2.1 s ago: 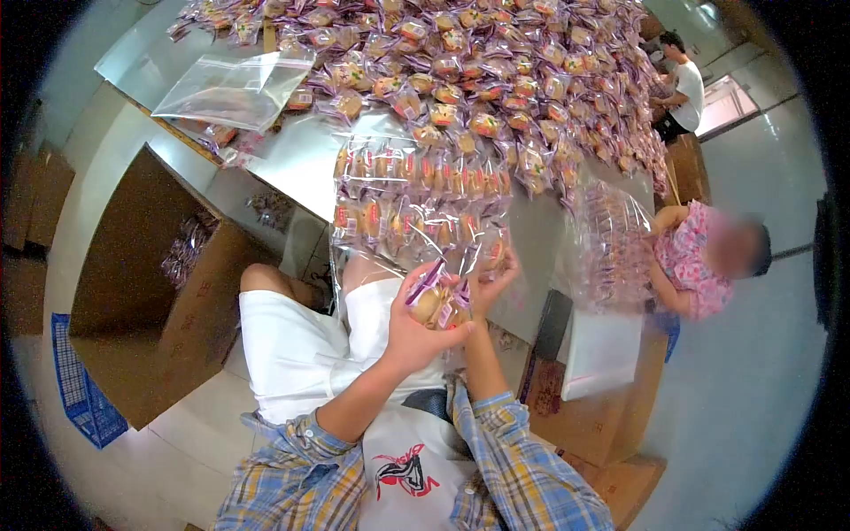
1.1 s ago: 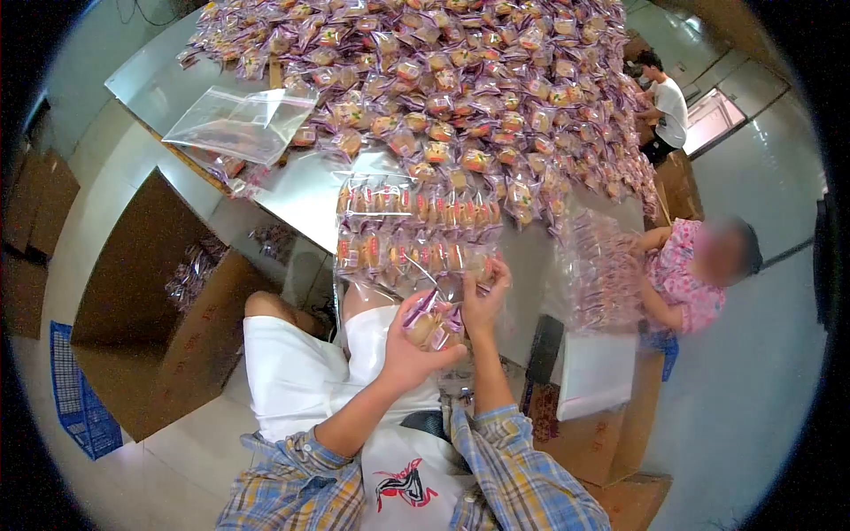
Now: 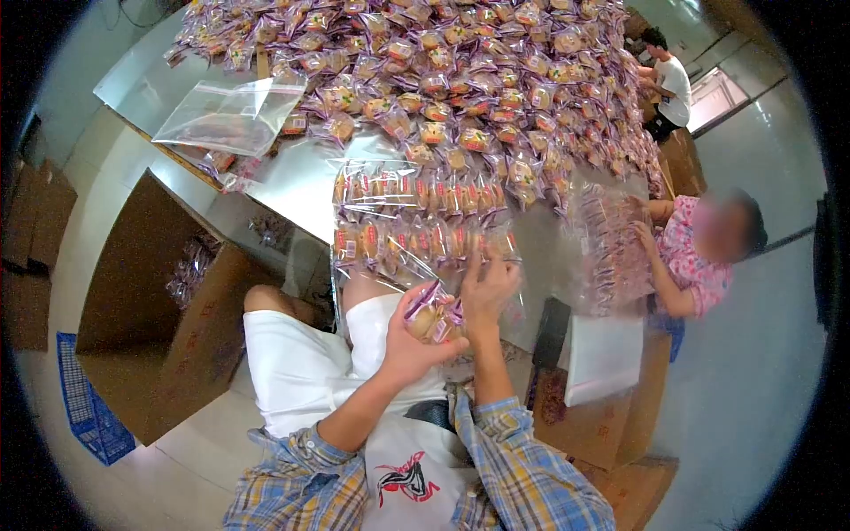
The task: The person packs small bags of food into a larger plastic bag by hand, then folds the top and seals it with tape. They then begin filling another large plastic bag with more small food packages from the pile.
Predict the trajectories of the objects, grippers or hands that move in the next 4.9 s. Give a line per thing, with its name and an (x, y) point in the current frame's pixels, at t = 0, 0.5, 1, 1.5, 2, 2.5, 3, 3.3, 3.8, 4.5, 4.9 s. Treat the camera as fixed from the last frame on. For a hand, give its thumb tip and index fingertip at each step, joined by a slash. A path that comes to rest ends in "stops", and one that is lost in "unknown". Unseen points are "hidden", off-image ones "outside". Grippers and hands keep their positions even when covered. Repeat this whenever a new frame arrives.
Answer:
small purple-edged cake packet: (422, 313) (423, 315) (419, 319) (409, 318) (398, 318) (402, 313) (420, 329) (418, 357) (371, 295) (358, 280) (361, 270)
small purple-edged cake packet: (448, 319) (450, 321) (447, 323) (437, 326) (426, 326) (434, 327) (456, 308) (452, 285) (435, 284) (403, 311) (402, 291)
left hand: (466, 344)/(434, 288) (466, 344)/(436, 290) (460, 344)/(431, 290) (454, 344)/(425, 292) (442, 343)/(411, 293) (434, 326)/(415, 292) (445, 338)/(433, 300) (429, 358)/(435, 327) (389, 307)/(366, 274) (377, 278)/(354, 253) (376, 273)/(354, 245)
right hand: (474, 258)/(488, 249) (478, 263)/(491, 244) (474, 264)/(493, 237) (456, 269)/(464, 240) (449, 306)/(463, 271) (426, 363)/(434, 304) (441, 322)/(464, 284) (437, 295)/(459, 260) (431, 296)/(437, 260) (407, 326)/(394, 286) (396, 307)/(395, 272)

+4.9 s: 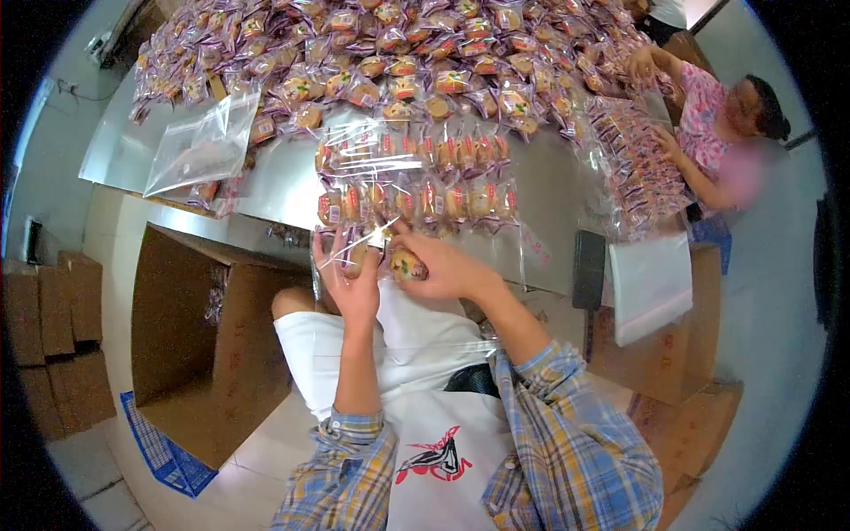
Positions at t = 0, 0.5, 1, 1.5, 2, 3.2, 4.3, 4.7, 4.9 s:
small purple-edged cake packet: (359, 252) (364, 245) (379, 251) (403, 256) (408, 246) (425, 230) (438, 211) (435, 205) (432, 204)
small purple-edged cake packet: (406, 263) (424, 259) (426, 260) (432, 263) (449, 265) (452, 253) (470, 245) (460, 253) (455, 257)
left hand: (373, 252)/(346, 230) (382, 253)/(364, 228) (388, 257)/(377, 226) (403, 267)/(409, 222) (404, 265)/(410, 218) (400, 247)/(403, 230) (414, 244)/(443, 218) (413, 251)/(434, 222) (411, 247)/(433, 222)
right hand: (403, 281)/(394, 245) (416, 282)/(412, 240) (417, 282)/(418, 237) (423, 281)/(419, 235) (433, 279)/(446, 237) (435, 256)/(442, 238) (464, 235)/(465, 213) (448, 231)/(453, 211) (444, 226)/(446, 197)

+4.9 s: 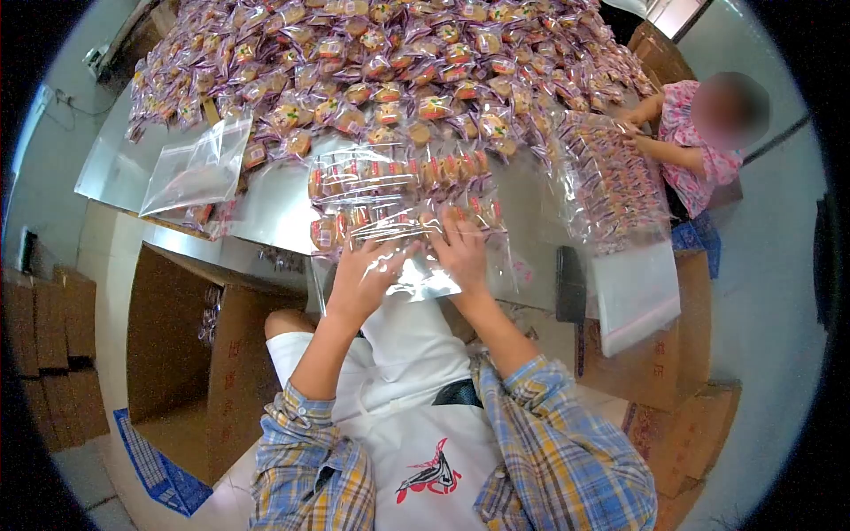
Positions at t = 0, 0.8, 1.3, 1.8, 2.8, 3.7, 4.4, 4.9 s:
small purple-edged cake packet: (414, 226) (394, 225) (394, 225) hidden hidden hidden hidden hidden
small purple-edged cake packet: (437, 276) (420, 291) (437, 276) (422, 282) (417, 274) (423, 272) (447, 269) (454, 266)
left hand: (395, 267)/(416, 243) (432, 296)/(405, 265) (402, 283)/(389, 254) (387, 242)/(383, 212) (345, 250)/(317, 246) (390, 242)/(386, 232) (400, 245)/(387, 214) (413, 250)/(406, 214)
right hand: (427, 247)/(428, 219) (428, 291)/(436, 242) (423, 303)/(442, 256) (409, 300)/(419, 259) (405, 294)/(410, 255) (408, 294)/(413, 252) (426, 285)/(445, 244) (437, 279)/(465, 240)

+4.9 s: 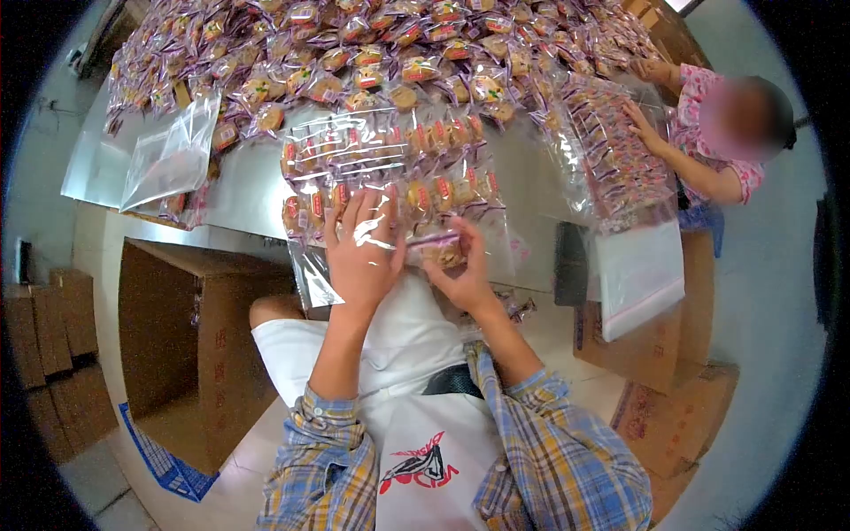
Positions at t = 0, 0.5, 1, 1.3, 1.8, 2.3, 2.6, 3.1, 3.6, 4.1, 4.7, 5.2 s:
large clear plastic bag of snack packets: (389, 185) (387, 185) (382, 185) (383, 185) (382, 187) (380, 187) (380, 188) (384, 190) (377, 190) (367, 187) (359, 188) (349, 185)
small purple-edged cake packet: (441, 248) (454, 224) (449, 247) (436, 253) (448, 240) (436, 243) (441, 246) (446, 250) (429, 235) (418, 223) (408, 202) (394, 191)
left hand: (394, 233)/(384, 194) (419, 228)/(412, 186) (409, 226)/(406, 191) (404, 226)/(404, 191) (410, 223)/(406, 191) (413, 222)/(403, 190) (410, 222)/(406, 192) (405, 231)/(402, 195) (395, 234)/(398, 196) (380, 224)/(380, 195) (372, 225)/(364, 200) (370, 218)/(373, 188)
right hand: (422, 264)/(453, 219) (427, 235)/(463, 208) (434, 260)/(460, 227) (420, 273)/(447, 230) (455, 242)/(465, 215) (430, 272)/(438, 232) (430, 268)/(444, 245) (435, 266)/(457, 250) (421, 251)/(419, 217) (415, 231)/(411, 196) (411, 217)/(395, 175) (402, 212)/(381, 169)

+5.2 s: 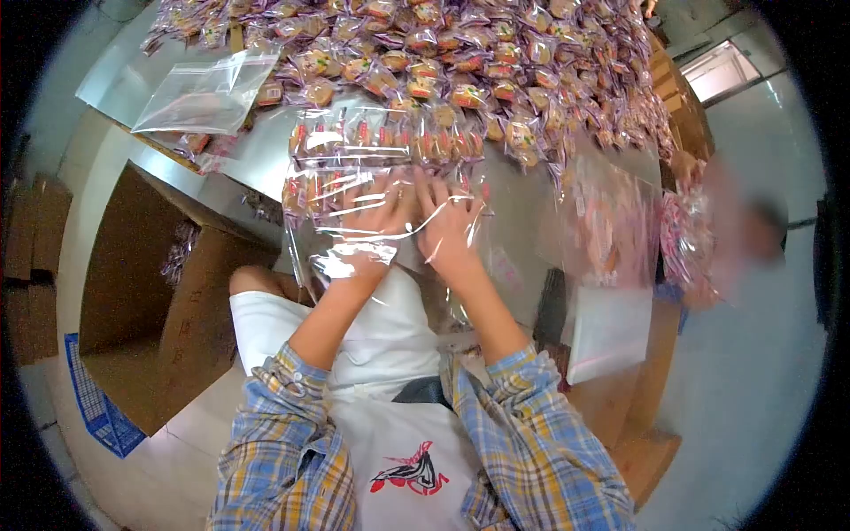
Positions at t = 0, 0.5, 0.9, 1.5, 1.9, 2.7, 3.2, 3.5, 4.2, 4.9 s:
left hand: (396, 217)/(408, 191) (425, 223)/(416, 188) (422, 216)/(412, 186) (410, 213)/(419, 183) (414, 215)/(418, 186) (451, 236)/(465, 209) (451, 240)/(455, 195) (382, 231)/(390, 197) (371, 209)/(374, 183) (382, 217)/(378, 180)
right hand: (424, 220)/(420, 176) (448, 218)/(452, 180) (451, 221)/(451, 185) (429, 218)/(442, 186) (426, 234)/(443, 194) (463, 284)/(470, 281) (422, 320)/(432, 300) (396, 258)/(403, 206) (395, 211)/(398, 181) (423, 216)/(417, 180)

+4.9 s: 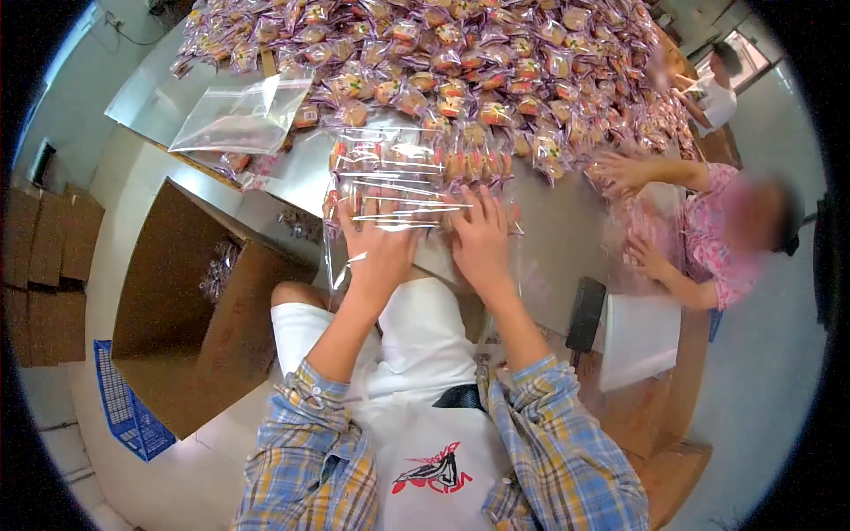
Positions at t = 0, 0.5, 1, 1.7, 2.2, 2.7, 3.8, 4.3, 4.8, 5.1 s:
large clear plastic bag of snack packets: (421, 199) (422, 198) (431, 203) (435, 203) (429, 202) (431, 206) (449, 201) (440, 201) stops
left hand: (420, 231)/(416, 196) (439, 234)/(450, 203) (449, 236)/(458, 208) (429, 275)/(439, 258) (409, 250)/(416, 221) (427, 241)/(428, 216) (439, 238)/(452, 211) stops
right hand: (458, 229)/(451, 195) (466, 235)/(467, 196) (474, 234)/(475, 204) (454, 303)/(457, 274) (448, 262)/(451, 255) (450, 264)/(453, 257) (533, 172)/(561, 144) (502, 140)/(544, 114) (520, 136)/(542, 106) (497, 131)/(528, 87)

